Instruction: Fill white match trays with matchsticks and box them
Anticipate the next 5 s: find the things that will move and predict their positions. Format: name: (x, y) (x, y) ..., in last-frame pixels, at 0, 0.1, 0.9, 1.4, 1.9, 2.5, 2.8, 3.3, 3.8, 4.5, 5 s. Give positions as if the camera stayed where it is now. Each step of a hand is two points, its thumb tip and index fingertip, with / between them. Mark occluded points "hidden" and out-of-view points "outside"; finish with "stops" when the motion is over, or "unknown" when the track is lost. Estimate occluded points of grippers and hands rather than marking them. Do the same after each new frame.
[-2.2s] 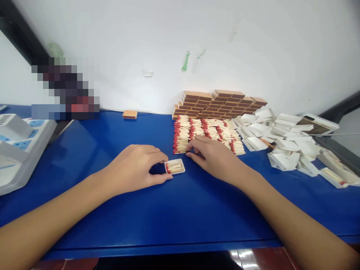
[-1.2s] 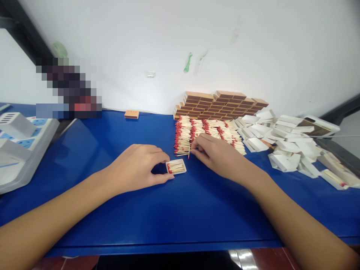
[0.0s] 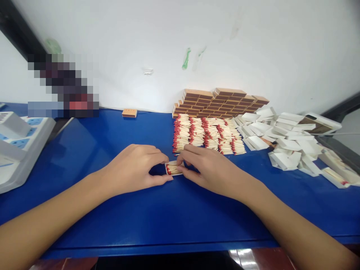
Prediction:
red-tipped matchstick: hidden hidden (180, 155) (179, 156) (181, 155) (174, 164) hidden hidden hidden hidden hidden
right hand: (182, 166)/(181, 168) (182, 162)/(181, 163) (187, 154)/(188, 156) (185, 154)/(184, 156) (187, 153)/(188, 157) (182, 162)/(181, 165) (187, 151)/(187, 152) (186, 150)/(189, 153) (189, 151)/(192, 154) (190, 151)/(190, 152) (191, 152)/(193, 156)

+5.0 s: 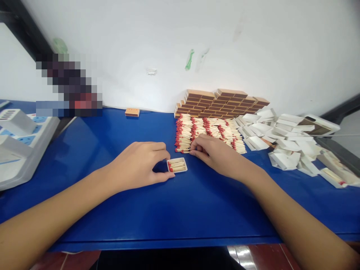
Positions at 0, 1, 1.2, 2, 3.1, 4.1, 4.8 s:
red-tipped matchstick: (187, 152) (176, 166) hidden hidden hidden hidden hidden
right hand: (193, 151)/(195, 155) (185, 164)/(185, 168) (187, 157)/(186, 159) (193, 149)/(194, 153) (188, 154)/(190, 157) stops

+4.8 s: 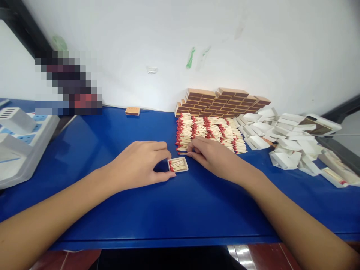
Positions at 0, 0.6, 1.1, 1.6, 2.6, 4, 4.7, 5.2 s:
red-tipped matchstick: (183, 154) (177, 165) hidden hidden hidden hidden hidden hidden
red-tipped matchstick: hidden hidden hidden hidden hidden (182, 152) (181, 153) (176, 160)
right hand: (191, 152)/(192, 156) (186, 165)/(186, 169) (191, 151)/(188, 152) (191, 151)/(193, 155) (191, 152)/(193, 156) (189, 153)/(187, 152) (189, 151)/(191, 155) (183, 161)/(184, 163)

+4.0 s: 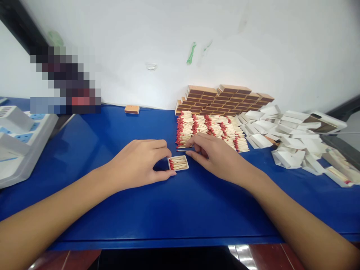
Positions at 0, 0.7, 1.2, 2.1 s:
red-tipped matchstick: (182, 151) (181, 151) (176, 159) hidden
right hand: (189, 152)/(187, 151) (189, 150)/(191, 154) (184, 160)/(184, 162) (190, 148)/(185, 150)

